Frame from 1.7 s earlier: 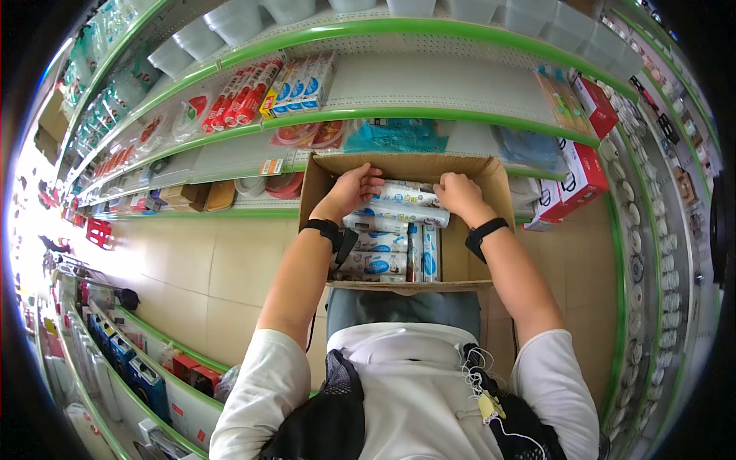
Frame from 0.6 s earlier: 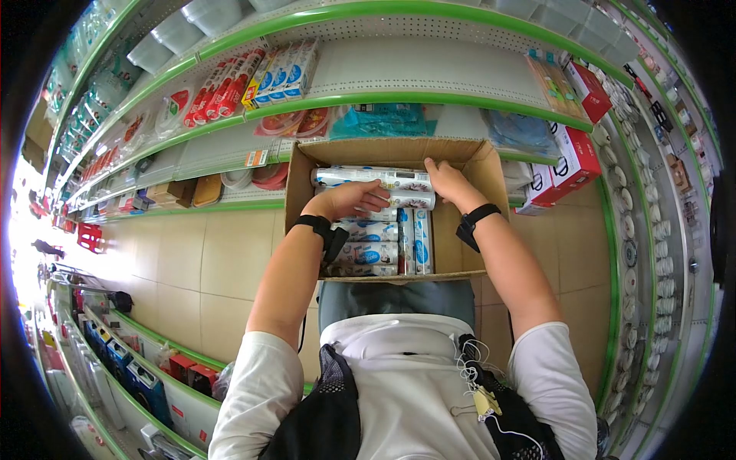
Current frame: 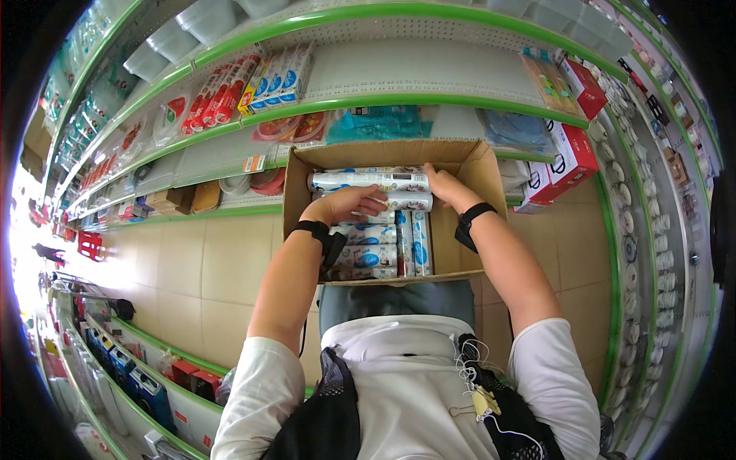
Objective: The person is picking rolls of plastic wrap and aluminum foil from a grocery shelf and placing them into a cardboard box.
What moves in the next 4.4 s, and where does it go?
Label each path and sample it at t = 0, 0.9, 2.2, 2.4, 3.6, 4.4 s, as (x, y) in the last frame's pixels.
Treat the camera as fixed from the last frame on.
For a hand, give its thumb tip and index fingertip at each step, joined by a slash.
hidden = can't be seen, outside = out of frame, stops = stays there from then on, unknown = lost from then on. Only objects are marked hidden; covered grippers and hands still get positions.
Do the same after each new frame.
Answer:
open cardboard box: (394, 213) (394, 213) (394, 213) (394, 213) (394, 210) (393, 196)
left hand: (376, 183)/(385, 198) (380, 195)/(389, 205) (379, 202)/(383, 209) (380, 202)/(383, 210) (377, 162)/(386, 178) (308, 94)/(292, 85)
right hand: (425, 161)/(430, 180) (416, 168)/(432, 180) (419, 166)/(432, 175) (422, 160)/(432, 168) (430, 143)/(437, 141) (429, 136)/(435, 134)

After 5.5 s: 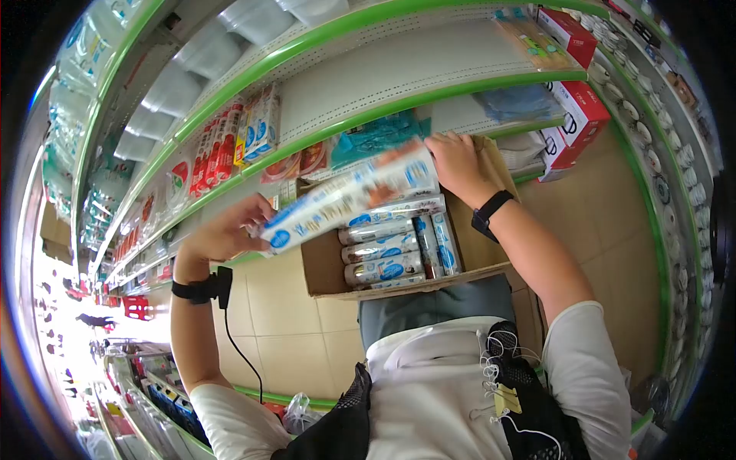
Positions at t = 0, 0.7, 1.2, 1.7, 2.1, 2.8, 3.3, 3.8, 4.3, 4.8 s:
open cardboard box: (407, 225) (408, 236) (405, 232) (397, 217) (397, 220) (407, 248) (410, 254) (405, 242) (400, 217) (401, 225)
white and blue baking paper box: (350, 198) (405, 284) stops
white and blue baking paper box: (268, 118) (268, 118) (268, 118) (269, 117) (286, 109) (376, 256) (400, 258) stops
white and blue baking paper box: (255, 123) (255, 123) (255, 123) (255, 123) (255, 123) (255, 123) (255, 123) (255, 123) (260, 123) (277, 118)
left hand: (269, 244)/(270, 217) (348, 228)/(340, 223) (273, 145)/(259, 136) (277, 139)/(263, 130) (272, 130)/(263, 124) (304, 275)/(303, 263) (333, 262)/(329, 256) (255, 162)/(247, 157) (265, 142)/(245, 135) (245, 146)/(246, 143)
right hand: (424, 154)/(430, 151) (422, 167)/(428, 163) (424, 163)/(428, 158) (417, 148)/(420, 144) (418, 150)/(422, 146) (425, 177)/(431, 173) (430, 182)/(436, 179) (428, 172)/(431, 167) (425, 149)/(427, 144) (425, 155)/(430, 151)

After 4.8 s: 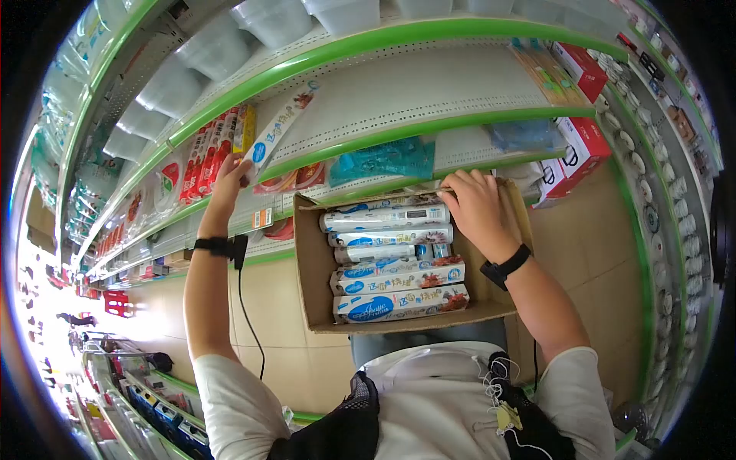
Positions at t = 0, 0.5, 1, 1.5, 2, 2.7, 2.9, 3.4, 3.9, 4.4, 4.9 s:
open cardboard box: (411, 259) (414, 283) (418, 287) (415, 277) (411, 258) (412, 263) (410, 271) (411, 289) (412, 283) (413, 284) (411, 272)
white and blue baking paper box: (279, 128) (323, 266) (387, 274) (400, 269) stops
yellow foil box: (244, 129) (244, 129) (244, 129) (244, 129) (244, 136) (261, 136) (290, 195) (393, 322) (412, 316) stops
left hand: (246, 159)/(247, 155) (244, 302)/(248, 282) (330, 296)/(336, 281) (275, 200)/(270, 191) (250, 164)/(234, 158) (228, 181)/(222, 176) (219, 249)/(215, 239) (323, 337)/(327, 324) (318, 201)/(328, 198) (361, 221)/(375, 232) (332, 209)/(363, 216)
right hand: (444, 192)/(449, 188) (444, 216)/(450, 214) (449, 222)/(455, 219) (446, 214)/(452, 210) (443, 189)/(446, 184) (441, 196)/(445, 191) (440, 206)/(445, 203) (441, 226)/(448, 224) (442, 226)/(446, 222) (438, 217)/(438, 209) (438, 214)/(435, 204)

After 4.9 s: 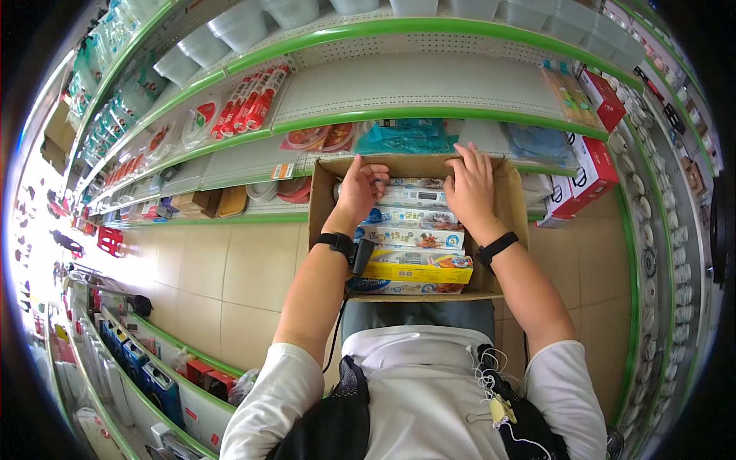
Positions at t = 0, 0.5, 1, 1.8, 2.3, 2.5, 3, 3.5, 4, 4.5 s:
left hand: (360, 153)/(386, 166) (343, 153)/(364, 157) (356, 163)/(362, 159) (346, 162)/(358, 162) (352, 164)/(361, 164) (361, 169)/(368, 168) (373, 169)/(383, 166) (392, 186)/(401, 186) (395, 193)/(398, 181) (396, 195)/(400, 182)
right hand: (453, 174)/(452, 164) (450, 175)/(453, 157) (463, 165)/(464, 143) (505, 158)/(500, 147) (470, 154)/(464, 144) (459, 157)/(454, 155) (440, 194)/(452, 188) (441, 193)/(451, 179) (440, 198)/(445, 178) (441, 202)/(444, 178)

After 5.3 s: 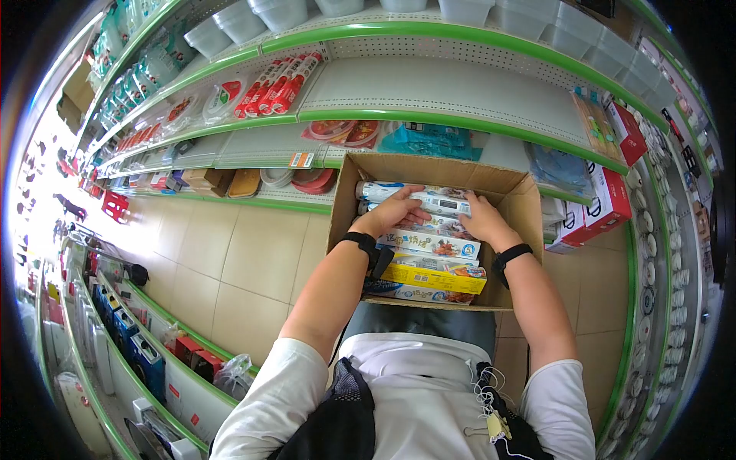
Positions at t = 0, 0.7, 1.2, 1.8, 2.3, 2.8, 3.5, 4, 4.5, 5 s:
open cardboard box: (436, 233) (436, 233) (436, 233) (436, 233) (436, 233) (423, 225) (433, 228) stops
long white plastic wrap roll: (414, 201) (414, 200) (415, 200) (414, 199) (412, 198) (399, 194) (409, 192) stops
left hand: (420, 200)/(424, 188) (420, 200)/(424, 188) (419, 200)/(423, 187) (419, 200)/(423, 187) (416, 197)/(420, 185) (397, 194)/(403, 181) (408, 189)/(415, 178) (414, 187)/(419, 177) (409, 191)/(414, 180) (414, 194)/(418, 181)

